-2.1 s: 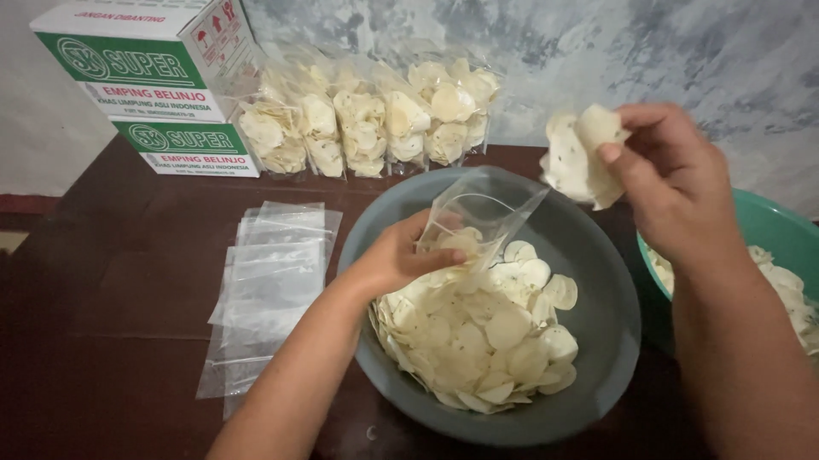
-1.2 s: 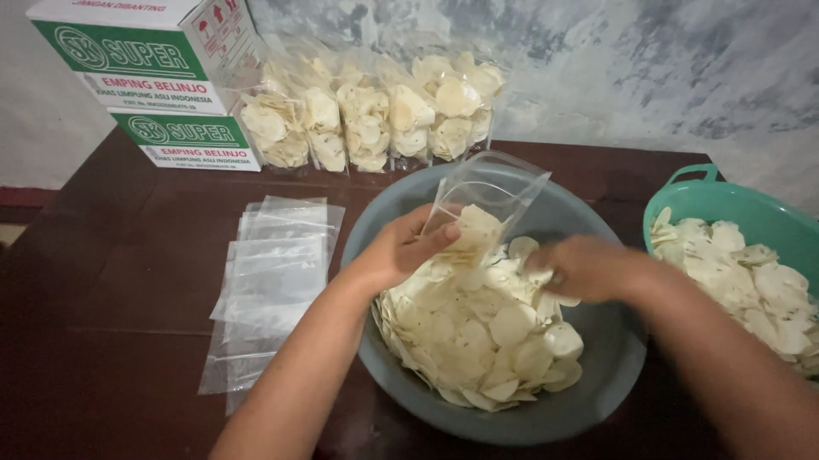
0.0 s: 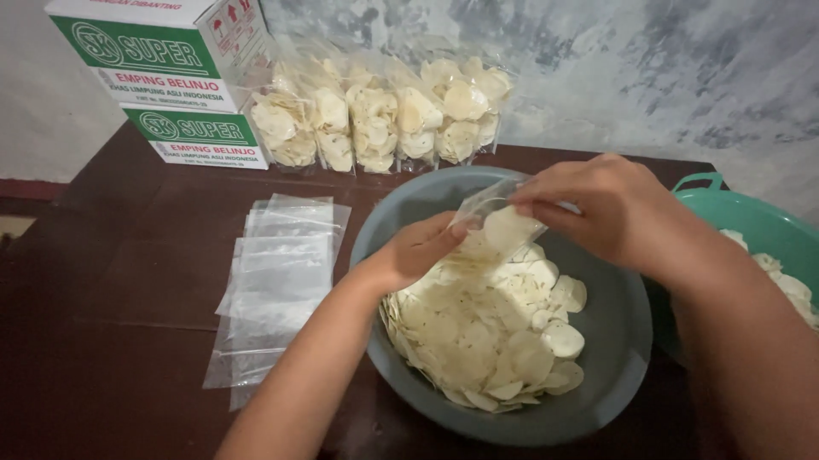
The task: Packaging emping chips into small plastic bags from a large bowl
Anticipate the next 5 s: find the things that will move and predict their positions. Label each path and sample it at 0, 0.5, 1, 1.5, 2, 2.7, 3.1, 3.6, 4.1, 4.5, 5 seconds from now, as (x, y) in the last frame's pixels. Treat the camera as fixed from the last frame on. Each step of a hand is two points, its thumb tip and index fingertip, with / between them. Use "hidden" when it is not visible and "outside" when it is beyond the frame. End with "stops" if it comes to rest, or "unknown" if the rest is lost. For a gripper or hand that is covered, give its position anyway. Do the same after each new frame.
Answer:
clear plastic bag: (491, 230) (478, 231) (473, 234) (481, 233) (484, 222) (482, 247) (488, 240) (486, 247) (480, 244) (476, 239) (475, 237)
handful of emping chips: (508, 227) (482, 238) hidden hidden hidden hidden hidden hidden hidden hidden hidden
left hand: (462, 227)/(478, 228) (452, 214)/(469, 234) (447, 214)/(468, 228) (462, 288)/(477, 219) (460, 230)/(472, 234) (462, 242)/(482, 222) (480, 273)/(479, 224) (489, 290)/(485, 220) (483, 281)/(480, 220) (481, 280)/(475, 222) (475, 281)/(475, 226)
right hand: (530, 216)/(515, 196) (509, 212)/(494, 225) (489, 259)/(495, 257) (495, 240)/(524, 230) (512, 239)/(511, 212) (500, 290)/(455, 264) (514, 278)/(478, 244) (488, 303)/(479, 272) (486, 307)/(464, 276) (502, 274)/(504, 255) (485, 274)/(476, 251)

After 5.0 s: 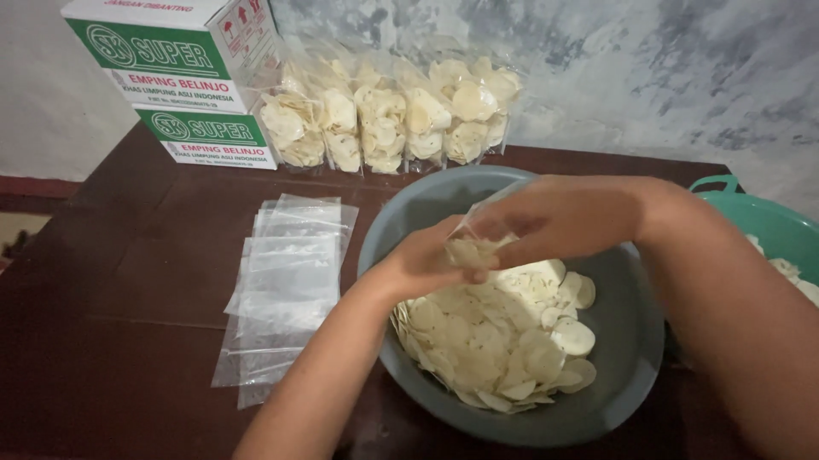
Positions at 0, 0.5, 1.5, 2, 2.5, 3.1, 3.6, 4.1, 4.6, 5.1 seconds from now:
clear plastic bag: (484, 238) (486, 233) (490, 235) (513, 224) (515, 233) (516, 238) (509, 249) (501, 256) (506, 255) (499, 253)
left hand: (483, 282)/(483, 228) (490, 287)/(487, 229) (492, 289)/(479, 199) (463, 283)/(474, 216) (483, 291)/(480, 226) (472, 279)/(481, 224) (474, 280)/(486, 244) (481, 279)/(487, 241) (483, 251)/(492, 236) (493, 252)/(503, 235)
right hand: (493, 275)/(484, 252) (482, 273)/(515, 261) (494, 224)/(509, 241) (609, 214)/(621, 208) (567, 298)/(577, 284) (633, 237)/(631, 211) (528, 217)/(534, 218) (507, 261)/(527, 257) (498, 247)/(521, 251) (496, 257)/(511, 272)

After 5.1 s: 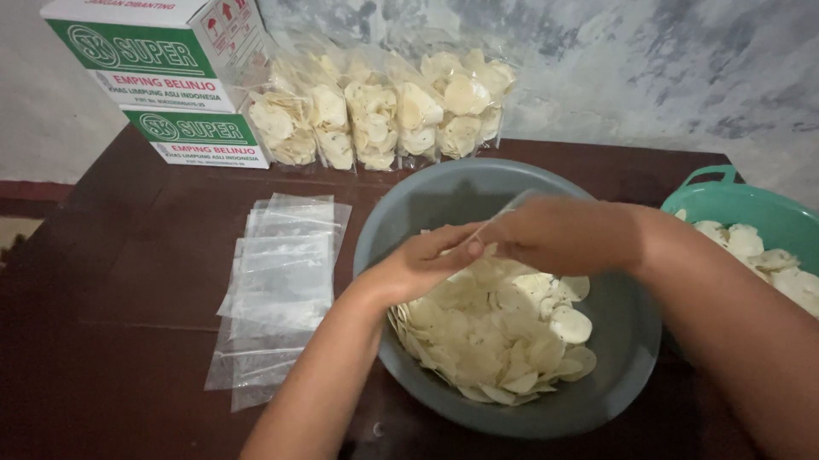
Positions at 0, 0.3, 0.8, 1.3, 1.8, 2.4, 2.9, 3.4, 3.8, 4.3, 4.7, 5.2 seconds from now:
clear plastic bag: (494, 248) (487, 249) (484, 243) (484, 229) (492, 217) (492, 213) (492, 224) (489, 220) (493, 217) (491, 221) (488, 228) (489, 227)
handful of emping chips: hidden hidden hidden hidden hidden (466, 299) (536, 174) hidden hidden hidden hidden hidden
handful of emping chips: hidden hidden hidden hidden hidden hidden hidden hidden hidden (549, 188) (503, 218) hidden
left hand: (487, 247)/(499, 229) (480, 278)/(487, 226) (483, 273)/(477, 228) (454, 263)/(473, 221) (463, 252)/(463, 210) (474, 249)/(464, 210) (463, 252)/(467, 217) (465, 244)/(460, 215) (471, 241)/(464, 214) (471, 245)/(464, 217) (484, 247)/(473, 217) (472, 225)/(473, 217)
right hand: (492, 252)/(506, 267) (486, 257)/(491, 264) (499, 235)/(507, 254) (485, 301)/(461, 277) (428, 365)/(408, 328) (466, 281)/(473, 289) (565, 188)/(557, 135) (554, 197)/(557, 194) (543, 342)/(535, 335) (562, 189)/(555, 163) (510, 210)/(516, 204) (515, 213)/(515, 205)

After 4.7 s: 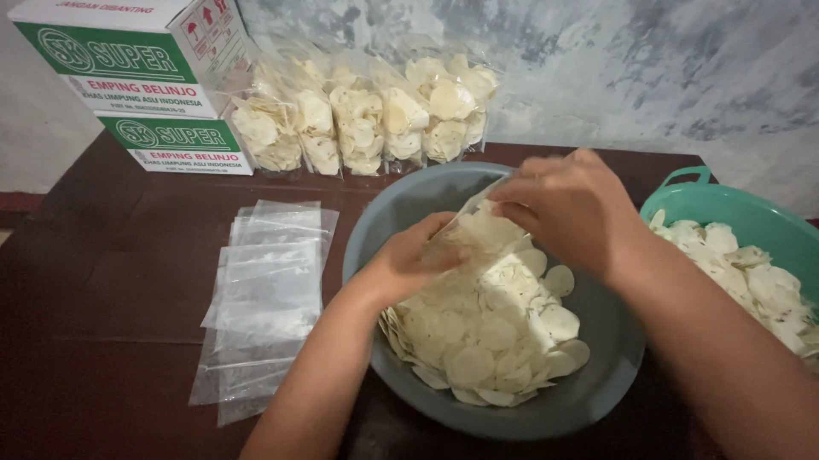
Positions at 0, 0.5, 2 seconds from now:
left hand: (472, 249)/(461, 218) (460, 227)/(461, 219) (478, 257)/(469, 218)
right hand: (498, 211)/(504, 206) (503, 214)/(502, 206) (505, 192)/(513, 205)

